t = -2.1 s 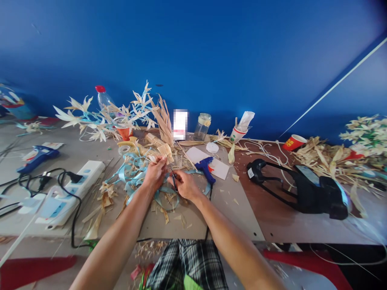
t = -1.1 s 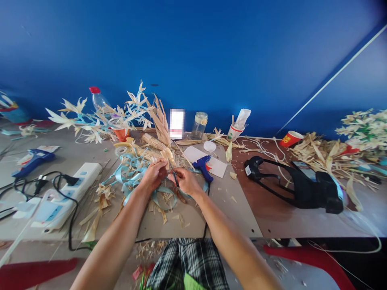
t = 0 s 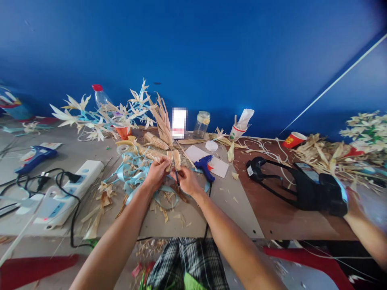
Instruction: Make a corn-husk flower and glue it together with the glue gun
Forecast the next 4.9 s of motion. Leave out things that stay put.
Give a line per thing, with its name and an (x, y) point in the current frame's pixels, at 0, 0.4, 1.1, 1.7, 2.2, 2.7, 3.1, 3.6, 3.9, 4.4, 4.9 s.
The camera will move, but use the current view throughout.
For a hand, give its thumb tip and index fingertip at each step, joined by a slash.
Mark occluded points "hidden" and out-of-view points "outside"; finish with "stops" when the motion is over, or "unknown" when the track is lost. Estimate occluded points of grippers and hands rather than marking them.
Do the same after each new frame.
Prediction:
black-handled scissors: (177, 175) (179, 174) (192, 163) (182, 170) (172, 176) (172, 176) (173, 176) (174, 174) (176, 174) (180, 173) (180, 173)
small piece of corn husk: (174, 157) (176, 160) (182, 164) (173, 158) (166, 153) (168, 154) (167, 154) (170, 156) stops
left hand: (172, 160)/(169, 164) (172, 160)/(169, 163) (180, 165)/(176, 169) unknown
right hand: (170, 174)/(172, 175) (171, 171)/(173, 173) (184, 163)/(189, 159) (173, 171)/(177, 164) (168, 177)/(169, 171) (168, 177)/(169, 172) (168, 176)/(169, 173) (169, 175)/(171, 173) (171, 174)/(172, 172) stops

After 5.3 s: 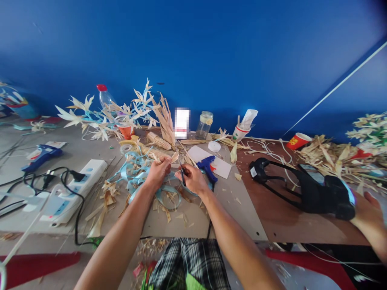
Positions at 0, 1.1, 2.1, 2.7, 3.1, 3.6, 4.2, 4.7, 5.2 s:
black-handled scissors: (183, 172) (184, 171) (194, 163) (194, 164) (193, 164) (182, 176) stops
small piece of corn husk: (174, 158) (174, 158) (184, 167) (180, 166) (179, 165) (166, 158) stops
left hand: (173, 158)/(169, 164) (172, 158)/(169, 156) (182, 164)/(179, 167) (180, 162)/(175, 165) (177, 161)/(172, 162) (164, 154)/(161, 157) (165, 156)/(164, 154) (162, 156)/(163, 152) (161, 155)/(163, 151)
right hand: (177, 174)/(177, 172) (177, 170)/(179, 172) (188, 164)/(193, 157) (186, 163)/(190, 162) (186, 164)/(188, 161) (175, 178)/(177, 172) (176, 179)/(175, 174) (175, 179)/(175, 176) (175, 180)/(176, 180)

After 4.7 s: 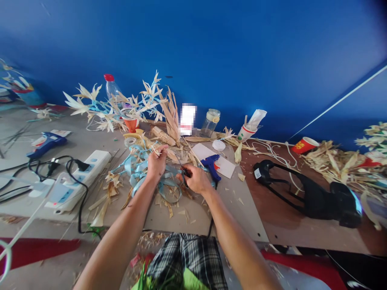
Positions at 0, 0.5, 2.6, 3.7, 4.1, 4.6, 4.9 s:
black-handled scissors: (184, 171) (184, 172) (186, 173) (188, 180) stops
right hand: (179, 175)/(179, 172) (179, 176)/(180, 176) (178, 175)/(181, 176) (178, 185)/(181, 186) (179, 185)/(182, 186) stops

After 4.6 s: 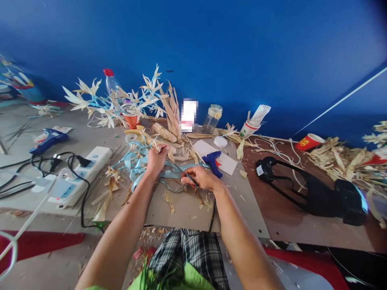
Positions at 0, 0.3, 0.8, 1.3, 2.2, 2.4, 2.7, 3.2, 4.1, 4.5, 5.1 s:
black-handled scissors: (190, 177) (190, 177) (190, 177) (193, 166) (188, 166) (187, 165) (185, 165) (184, 170) stops
small piece of corn husk: (170, 151) (170, 151) (170, 151) (171, 145) (181, 146) (180, 146) (181, 145) (189, 155) (179, 149) (176, 143) (182, 149)
left hand: (169, 147)/(170, 148) (168, 148)/(170, 149) (169, 148)/(170, 150) (166, 145)/(162, 146) (178, 150)/(173, 151) (176, 149)/(172, 152) (178, 150)/(173, 152) (185, 157)/(181, 155) (183, 154)/(184, 149) (178, 150)/(183, 149) (183, 154)/(181, 154)
right hand: (181, 182)/(183, 183) (182, 182)/(185, 183) (182, 182)/(187, 184) (184, 169)/(187, 164) (188, 166)/(197, 151) (189, 167)/(196, 150) (187, 166)/(194, 151) (189, 164)/(192, 157) (196, 150)/(196, 156) (196, 150)/(196, 156) (194, 150)/(193, 156)

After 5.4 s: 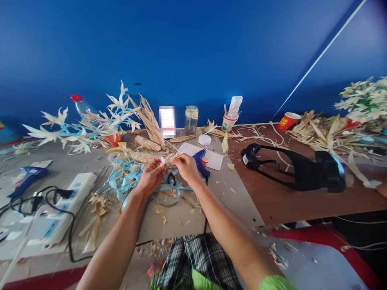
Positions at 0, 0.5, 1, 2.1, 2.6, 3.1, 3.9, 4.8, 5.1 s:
left hand: (165, 164)/(164, 161) (167, 166)/(167, 164) (167, 168)/(165, 167) (168, 169)/(167, 168) (168, 168)/(167, 168) (167, 168)/(167, 167) (162, 163)/(161, 162) (164, 166)/(163, 169) (164, 167)/(164, 169)
right hand: (173, 157)/(175, 164) (173, 158)/(174, 165) (173, 157)/(170, 164) (173, 157)/(175, 163) (173, 155)/(174, 162) (172, 157)/(174, 163) (177, 154)/(178, 163) (165, 167)/(166, 170) (164, 167)/(165, 169)

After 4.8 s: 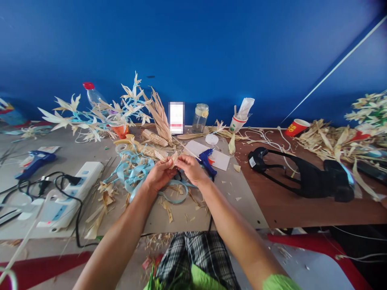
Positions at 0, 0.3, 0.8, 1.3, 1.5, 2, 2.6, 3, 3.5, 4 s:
small piece of corn husk: (175, 160) (174, 160) (177, 159) (175, 154) (177, 153) (174, 154) (171, 157) (178, 163) (180, 166) (181, 166)

